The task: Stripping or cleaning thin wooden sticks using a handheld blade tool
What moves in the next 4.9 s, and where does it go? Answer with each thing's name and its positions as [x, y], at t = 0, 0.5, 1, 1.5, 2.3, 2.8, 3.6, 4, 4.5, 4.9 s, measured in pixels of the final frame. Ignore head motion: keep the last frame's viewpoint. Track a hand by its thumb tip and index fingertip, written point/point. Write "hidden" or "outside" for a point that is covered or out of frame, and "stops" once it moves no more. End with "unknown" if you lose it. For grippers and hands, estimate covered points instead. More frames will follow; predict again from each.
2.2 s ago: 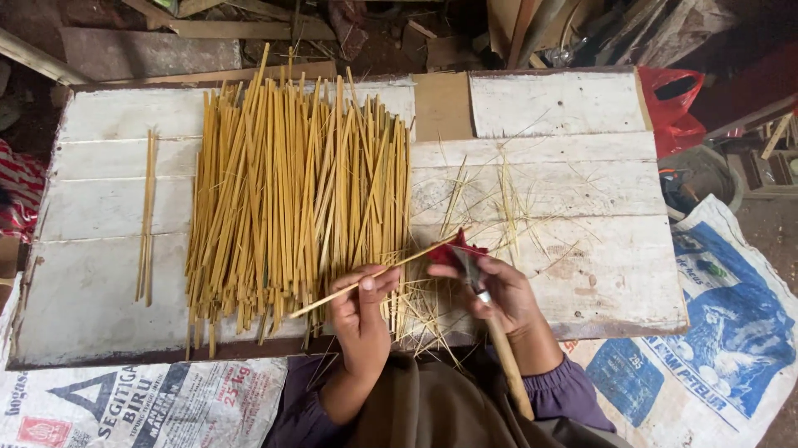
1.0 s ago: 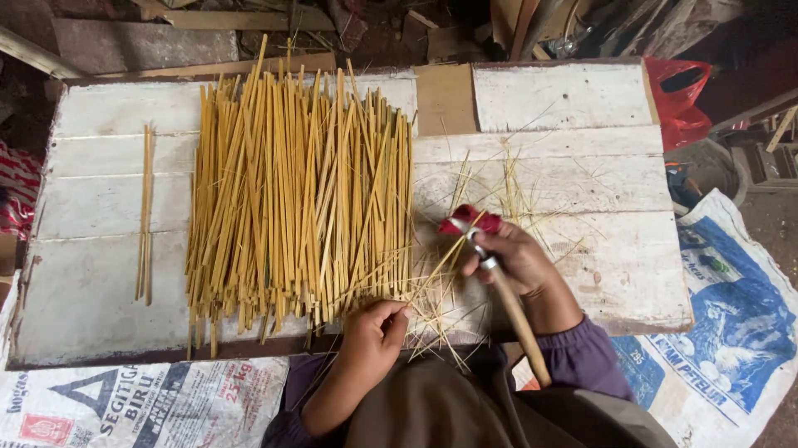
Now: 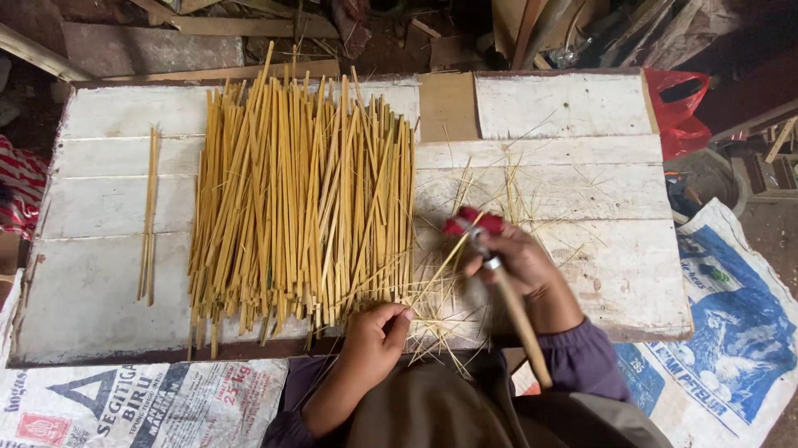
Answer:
knife with long wooden handle: [511, 301] [520, 288] [531, 282] [505, 311] [514, 306] [519, 302] [469, 346] [468, 340] [495, 332] [487, 343]
thin bamboo stick: [445, 261] [444, 268] [442, 268] [442, 266] [442, 269] [438, 270] [420, 282] [393, 304] [374, 324] [380, 323]
left hand: [412, 314]/[414, 318] [410, 318]/[417, 307] [404, 325]/[414, 313] [409, 320]/[413, 307] [408, 319]/[407, 317] [400, 314]/[400, 312] [407, 302]/[407, 291] [405, 299]/[403, 291] [404, 301]/[404, 298] [408, 305]/[407, 300]
right hand: [479, 240]/[470, 232] [491, 219]/[476, 205] [507, 215]/[496, 206] [470, 250]/[442, 222] [484, 243]/[476, 236] [490, 238]/[473, 214] [427, 300]/[419, 295] [431, 295]/[428, 289] [463, 268]/[437, 237] [451, 279]/[423, 252]

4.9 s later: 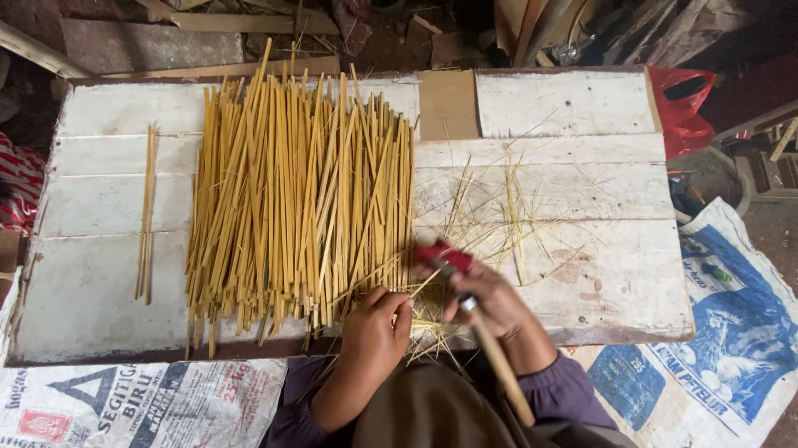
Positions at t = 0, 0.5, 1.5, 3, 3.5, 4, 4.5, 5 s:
knife with long wooden handle: [487, 342] [516, 325] [528, 296] [497, 318] [463, 341] [525, 308] [488, 273] [285, 243]
thin bamboo stick: [380, 321] [382, 304] [443, 268] [444, 265] [436, 265] [441, 276] [377, 234] [152, 209]
left hand: [408, 304]/[407, 298] [402, 294]/[399, 284] [398, 318]/[404, 325] [400, 308]/[403, 307] [406, 294]/[406, 290] [389, 317]/[390, 318] [336, 301]/[338, 284] [151, 263]/[146, 260]
right hand: [451, 277]/[424, 250] [495, 264]/[475, 233] [505, 229]/[486, 198] [465, 266]/[468, 262] [426, 293]/[420, 291] [501, 248]/[492, 244] [456, 202]/[442, 182] [172, 182]/[168, 171]

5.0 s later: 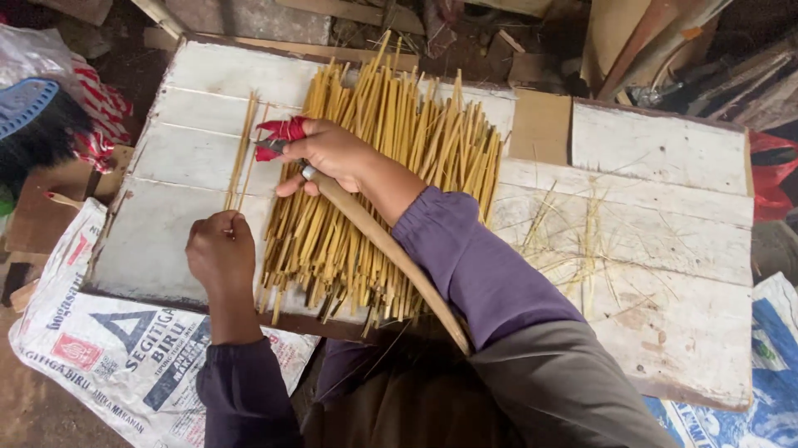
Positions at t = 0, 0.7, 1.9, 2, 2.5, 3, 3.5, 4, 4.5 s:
knife with long wooden handle: [372, 231] [541, 302] [634, 330] [611, 342] [642, 333] [641, 331] [638, 330] [608, 336] [537, 361]
thin bamboo stick: [248, 171] [248, 187] stops
thin bamboo stick: hidden hidden [531, 280] [516, 275] [538, 282] [548, 284] [541, 277] [532, 271] [530, 269]
left hand: [236, 221]/[233, 218] [443, 275]/[443, 265] [468, 331]/[467, 323] [470, 328]/[472, 315] [473, 335]/[475, 326] [482, 332]/[480, 322] [472, 331]/[476, 320] [474, 328]/[475, 323] [482, 314]/[484, 303]
right hand: [289, 152]/[283, 140] [506, 215]/[482, 190] [635, 234]/[614, 222] [603, 258]/[576, 227] [641, 244]/[621, 220] [633, 245]/[623, 230] [628, 242]/[607, 209] [582, 260]/[579, 258] [507, 304]/[488, 290]

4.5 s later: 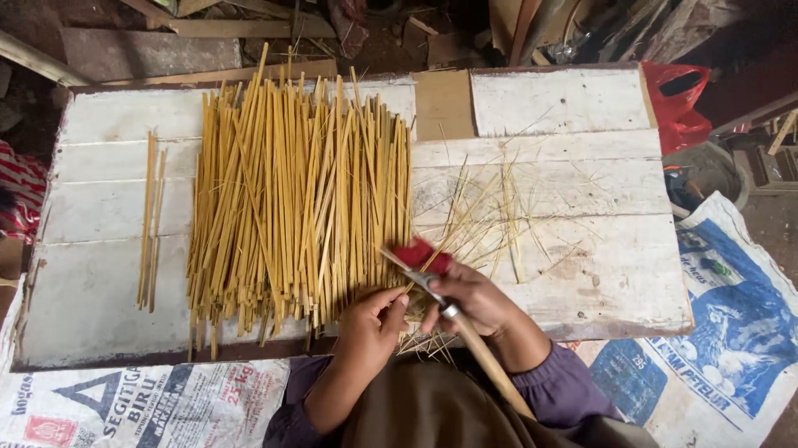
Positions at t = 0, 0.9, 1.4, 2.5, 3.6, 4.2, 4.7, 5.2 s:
knife with long wooden handle: [466, 333] [533, 287] [532, 288] [549, 278] [534, 307] [506, 312] [490, 326] [503, 325]
left hand: [404, 302]/[409, 290] [407, 315]/[409, 309] [403, 312]/[404, 304] [395, 312]/[395, 298] [394, 306]/[396, 290] stops
right hand: [428, 286]/[410, 276] [503, 219]/[484, 205] [500, 220]/[491, 216] [535, 196]/[522, 164] [511, 227]/[486, 195] [467, 248]/[443, 228] [447, 265]/[423, 256] [478, 263]/[464, 254]

